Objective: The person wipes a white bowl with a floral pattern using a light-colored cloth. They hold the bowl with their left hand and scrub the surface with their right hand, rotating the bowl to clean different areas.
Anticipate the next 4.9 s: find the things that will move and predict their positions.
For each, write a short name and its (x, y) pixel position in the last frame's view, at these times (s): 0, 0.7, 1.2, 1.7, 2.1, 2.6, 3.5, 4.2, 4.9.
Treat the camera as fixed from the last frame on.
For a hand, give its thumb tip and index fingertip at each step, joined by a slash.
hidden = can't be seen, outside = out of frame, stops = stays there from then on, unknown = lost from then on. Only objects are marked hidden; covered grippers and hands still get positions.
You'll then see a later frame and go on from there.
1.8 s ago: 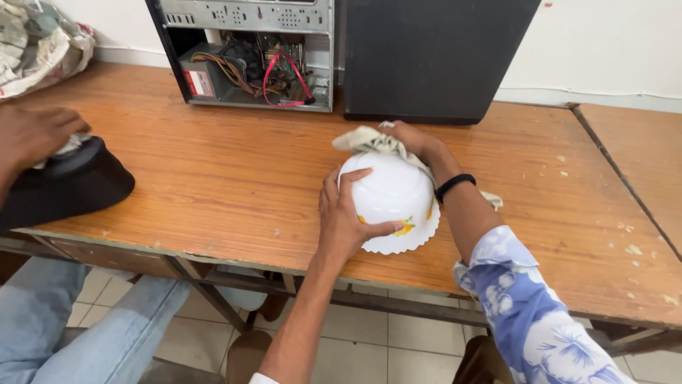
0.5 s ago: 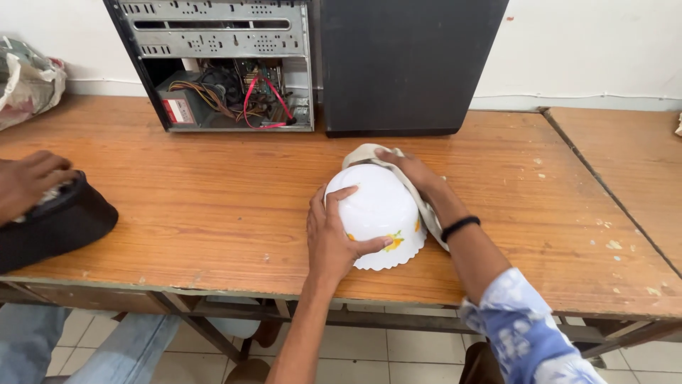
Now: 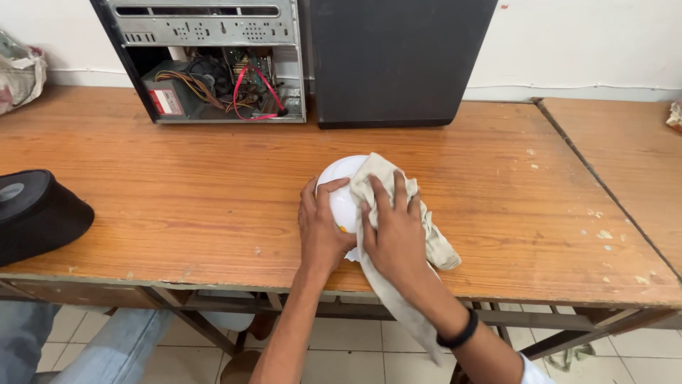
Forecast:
light beige cloth: (400, 226) (410, 220) (395, 187) (379, 180) (355, 174) (362, 191) (365, 192) (359, 195) (393, 212)
left hand: (372, 229)/(341, 182) (382, 236)/(342, 181) (382, 233)/(341, 179) (377, 238)/(304, 173) (376, 231)/(301, 176) stops
right hand: (365, 208)/(374, 175) (369, 172)/(366, 154) (352, 141)/(353, 142) (316, 175)/(319, 154) (304, 149)/(314, 141) (297, 162)/(307, 150) (299, 164)/(311, 147) (305, 184)/(314, 155) (354, 157)/(363, 149)

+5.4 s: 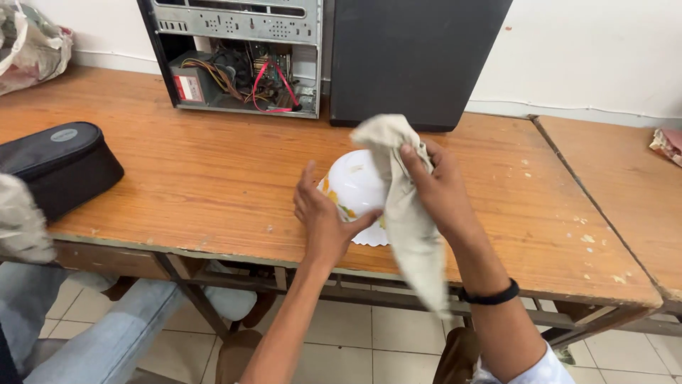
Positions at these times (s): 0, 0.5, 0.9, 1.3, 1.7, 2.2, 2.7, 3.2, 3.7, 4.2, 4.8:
white floral bowl: (363, 195) (384, 195) (378, 192) (372, 193) (376, 190) (377, 187) (374, 189) (379, 195) (371, 184) (379, 183) (375, 188)
light beige cloth: (408, 203) (318, 127) (312, 184) (318, 190) (308, 192) (319, 191) (304, 200) (324, 216) (299, 204) (325, 209) (326, 219)
left hand: (383, 218)/(312, 166) (305, 131)/(292, 100) (359, 165)/(336, 122) (339, 171)/(337, 157) (351, 157)/(336, 145) (363, 163)/(350, 153) (335, 159)/(325, 154) (367, 172)/(355, 148) (337, 145)/(340, 147) (353, 153)/(341, 137) (357, 173)/(343, 151)
right hand: (401, 151)/(397, 151) (363, 129)/(357, 112) (369, 151)/(367, 139) (369, 150)/(367, 140) (377, 139)/(367, 139) (378, 138)/(372, 139) (379, 140)/(372, 136) (376, 147)/(372, 140) (372, 149)/(373, 132) (371, 151)/(370, 135) (370, 151)/(369, 138)

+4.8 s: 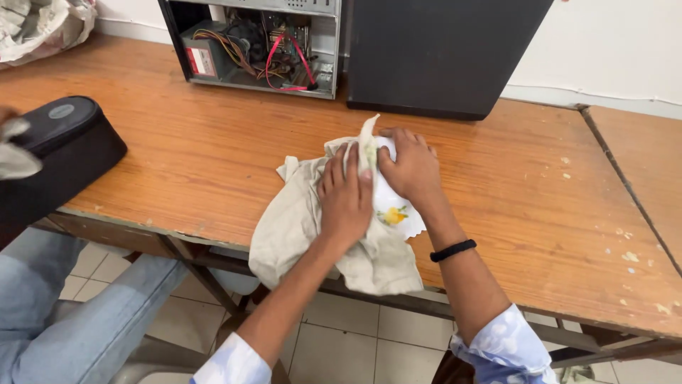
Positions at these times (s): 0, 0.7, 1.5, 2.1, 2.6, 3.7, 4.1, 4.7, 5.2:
white floral bowl: (387, 192) (390, 190) (390, 189) (390, 186) (399, 197) (405, 191) (401, 197) stops
light beige cloth: (328, 224) (327, 198) (334, 201) (336, 201) (323, 238) (341, 220) (349, 232) (343, 240) (346, 208)
left hand: (366, 175)/(353, 148) (351, 142)/(358, 144) (353, 133)/(361, 135) (357, 134)/(359, 136) (353, 175)/(354, 164) (366, 153)/(366, 146) (369, 164)/(362, 145) (370, 181)/(359, 156) (371, 135)/(385, 141)
right hand: (384, 150)/(384, 134) (386, 152)/(386, 134) (385, 150)/(382, 131) (388, 150)/(382, 131) (398, 155)/(391, 143) (406, 162)/(395, 143) (403, 165)/(392, 145) (402, 164)/(388, 147) (397, 163)/(388, 144)

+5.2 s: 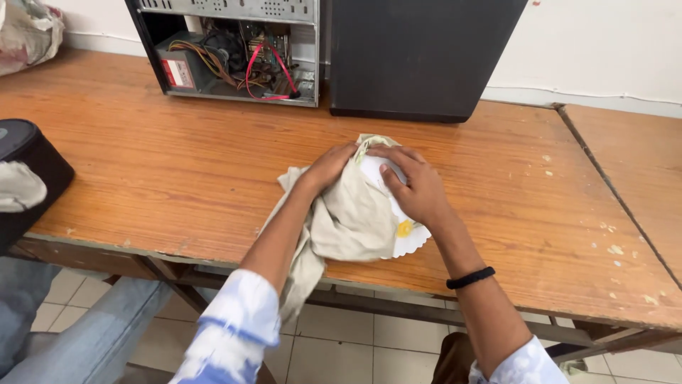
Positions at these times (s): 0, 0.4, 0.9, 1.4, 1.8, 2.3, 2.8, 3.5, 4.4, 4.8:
white floral bowl: (388, 204) (388, 201) (386, 200) (378, 202) (380, 201) (380, 199) (379, 207) (384, 196) (374, 201) (375, 201)
light beige cloth: (334, 217) (339, 248) (327, 222) (331, 237) (332, 231) (337, 235) (333, 249) (342, 242) (336, 268) (335, 262)
left hand: (355, 142)/(369, 148) (348, 184)/(342, 164) (340, 168)/(345, 152) (343, 165)/(344, 153) (343, 163)/(343, 152) (346, 155)/(346, 137) (342, 179)/(343, 168) (352, 161)/(347, 148) (349, 200)/(336, 175) (342, 180)/(344, 160)
right hand: (383, 169)/(373, 151) (388, 167)/(374, 152) (388, 170)/(386, 151) (374, 173)/(377, 152) (378, 169)/(372, 149) (376, 169)/(372, 148) (380, 177)/(374, 159) (373, 177)/(402, 157) (379, 184)/(395, 164) (386, 181)/(393, 160)

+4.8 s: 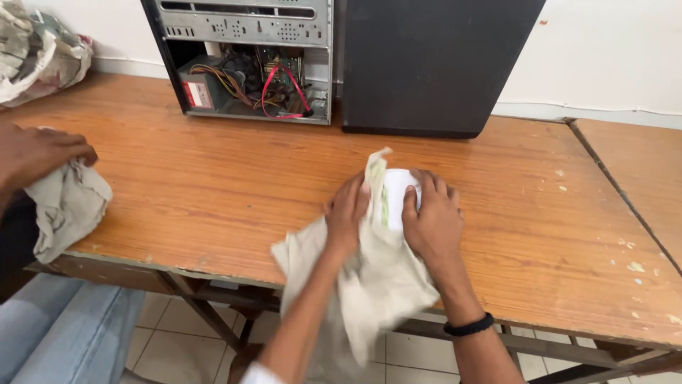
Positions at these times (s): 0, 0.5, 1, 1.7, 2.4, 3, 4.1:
white floral bowl: (396, 209) (396, 210) (401, 209) (407, 217) (402, 213) (408, 221) (405, 226)
light beige cloth: (355, 269) (351, 260) (355, 246) (357, 250) (354, 263) (353, 256) (360, 289)
left hand: (364, 188)/(365, 170) (355, 175)/(353, 167) (374, 157)/(382, 161) (368, 168)/(376, 169) (356, 177)/(358, 167) (382, 160)/(389, 161) (364, 217)/(351, 200)
right hand: (408, 190)/(414, 170) (401, 184)/(401, 164) (403, 178)/(407, 165) (401, 180)/(401, 169) (409, 186)/(420, 171) (413, 193)/(420, 172) (448, 212)/(458, 219)

